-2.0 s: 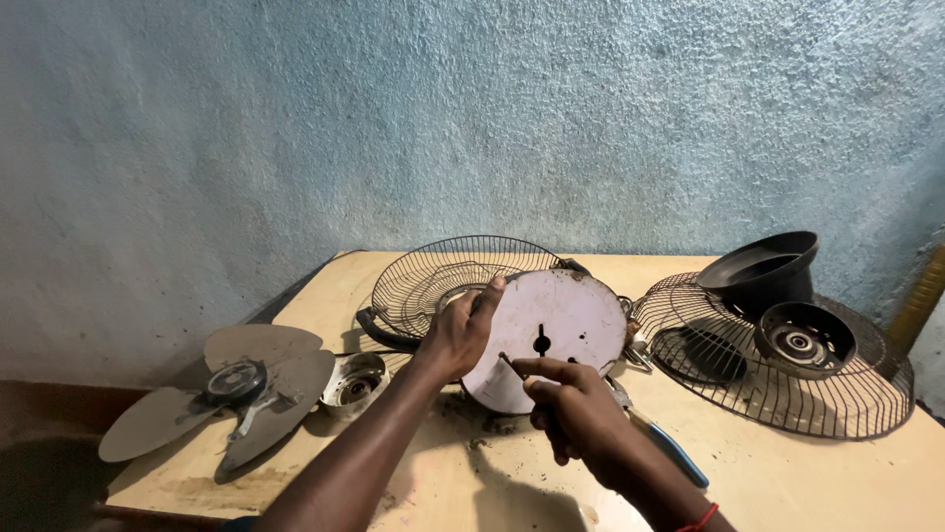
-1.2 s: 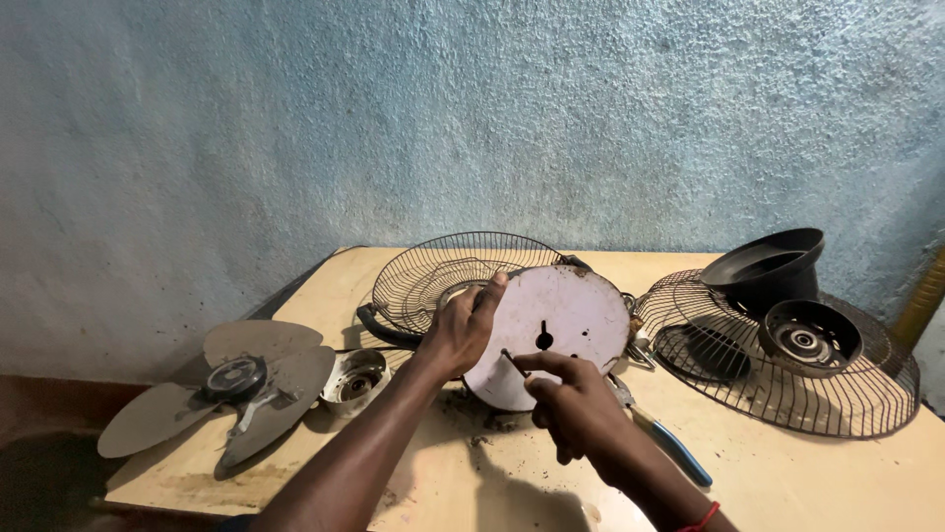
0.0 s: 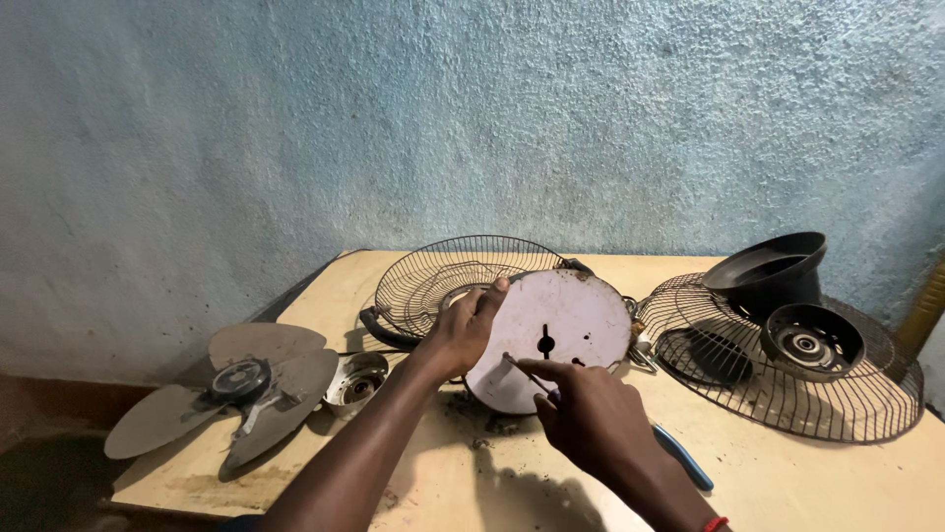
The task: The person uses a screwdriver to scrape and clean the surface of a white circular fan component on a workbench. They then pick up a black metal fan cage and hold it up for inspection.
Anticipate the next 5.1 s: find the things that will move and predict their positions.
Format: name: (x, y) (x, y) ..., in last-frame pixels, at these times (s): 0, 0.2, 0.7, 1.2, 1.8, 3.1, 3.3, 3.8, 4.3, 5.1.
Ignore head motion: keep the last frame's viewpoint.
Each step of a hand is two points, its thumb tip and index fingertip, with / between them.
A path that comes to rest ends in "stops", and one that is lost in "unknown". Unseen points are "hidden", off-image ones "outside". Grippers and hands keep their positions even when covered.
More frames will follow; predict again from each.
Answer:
table fan body with white base plate and black wire cage: (509, 322) (509, 323) (510, 325) (511, 324) (511, 325) (549, 361) (556, 363) (560, 357) (530, 301) (518, 269)
thin metal screwdriver: (530, 377) (542, 374) (661, 389) (666, 400) hidden hidden hidden hidden hidden hidden
left hand: (502, 286)/(474, 291) (501, 285)/(479, 291) (505, 290)/(487, 308) (506, 298)/(480, 318) (499, 321)/(476, 317) (414, 357)/(393, 370) (421, 349)/(406, 372) (434, 340)/(405, 337) (413, 285)/(371, 283) (391, 262)/(350, 240)
right hand: (545, 404)/(525, 368) (558, 399)/(553, 384) (676, 408)/(679, 404) (697, 416)/(690, 402) (664, 440)/(675, 419) (651, 292)/(666, 308) (636, 300)/(661, 317) (635, 299)/(657, 314) (631, 263)/(657, 273) (627, 290)/(659, 287)

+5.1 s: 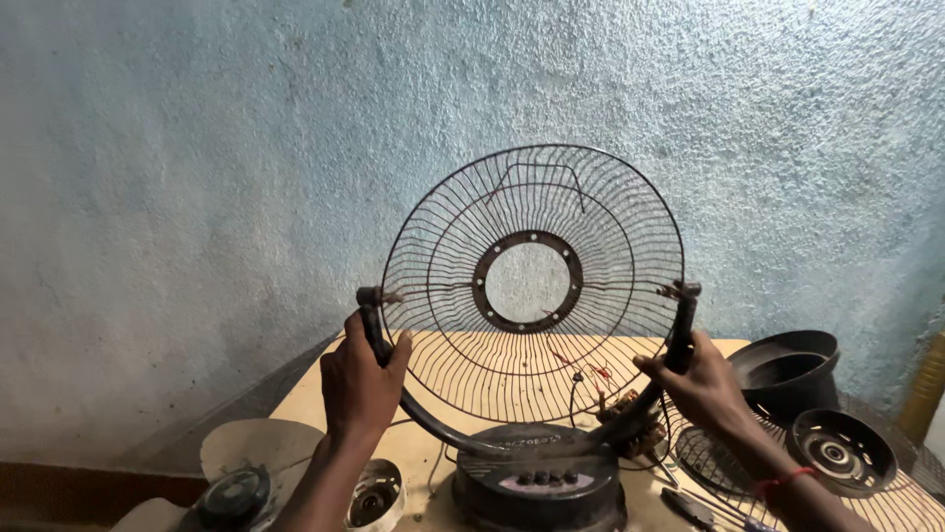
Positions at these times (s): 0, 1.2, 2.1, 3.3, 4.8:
table fan body with white base plate and black wire cage: (532, 343) (516, 348) (518, 346) (516, 346) (513, 339)
left hand: (407, 338)/(366, 316) (389, 350)/(346, 322) (346, 313)/(382, 345) (332, 321)/(396, 340) (372, 310)/(324, 307)
right hand: (637, 362)/(667, 358) (637, 438)/(635, 396) (684, 350)/(639, 367) (668, 351)/(608, 364) (683, 350)/(709, 355)

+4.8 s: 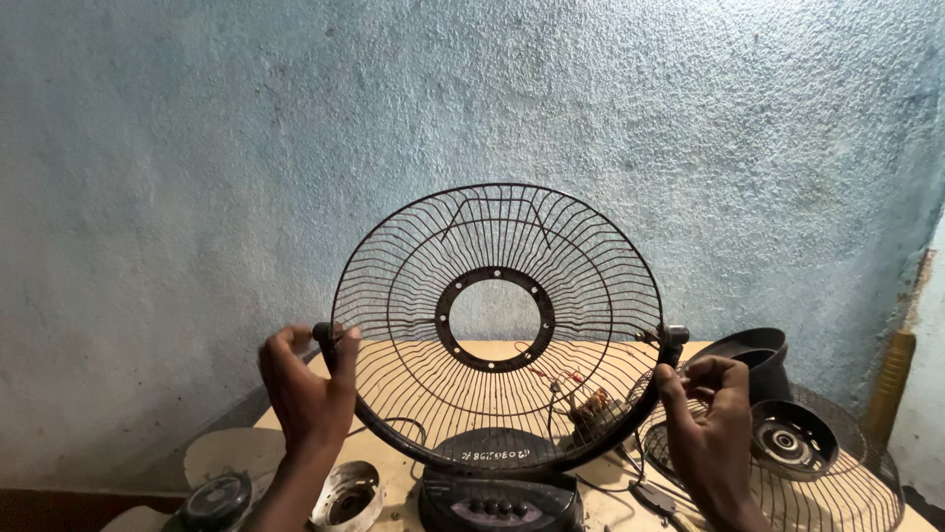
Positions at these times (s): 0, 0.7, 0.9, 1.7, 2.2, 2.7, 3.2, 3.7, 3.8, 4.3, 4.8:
left hand: (355, 336)/(307, 333) (499, 417)/(519, 367) (526, 424)/(517, 357) (493, 412)/(493, 357) (441, 382)/(441, 355) (381, 359)/(378, 344) (351, 358)/(317, 339) (327, 352)/(316, 355) (324, 353)/(318, 364) (337, 366)/(348, 397) (317, 334)/(348, 366)
right hand: (663, 371)/(689, 377) (564, 463)/(556, 425) (559, 468)/(555, 433) (580, 442)/(578, 424) (638, 410)/(653, 405) (683, 373)/(693, 369) (684, 379)/(690, 370) (672, 393)/(673, 377) (672, 393)/(666, 384) (665, 396)/(656, 401) (655, 388)/(644, 402)

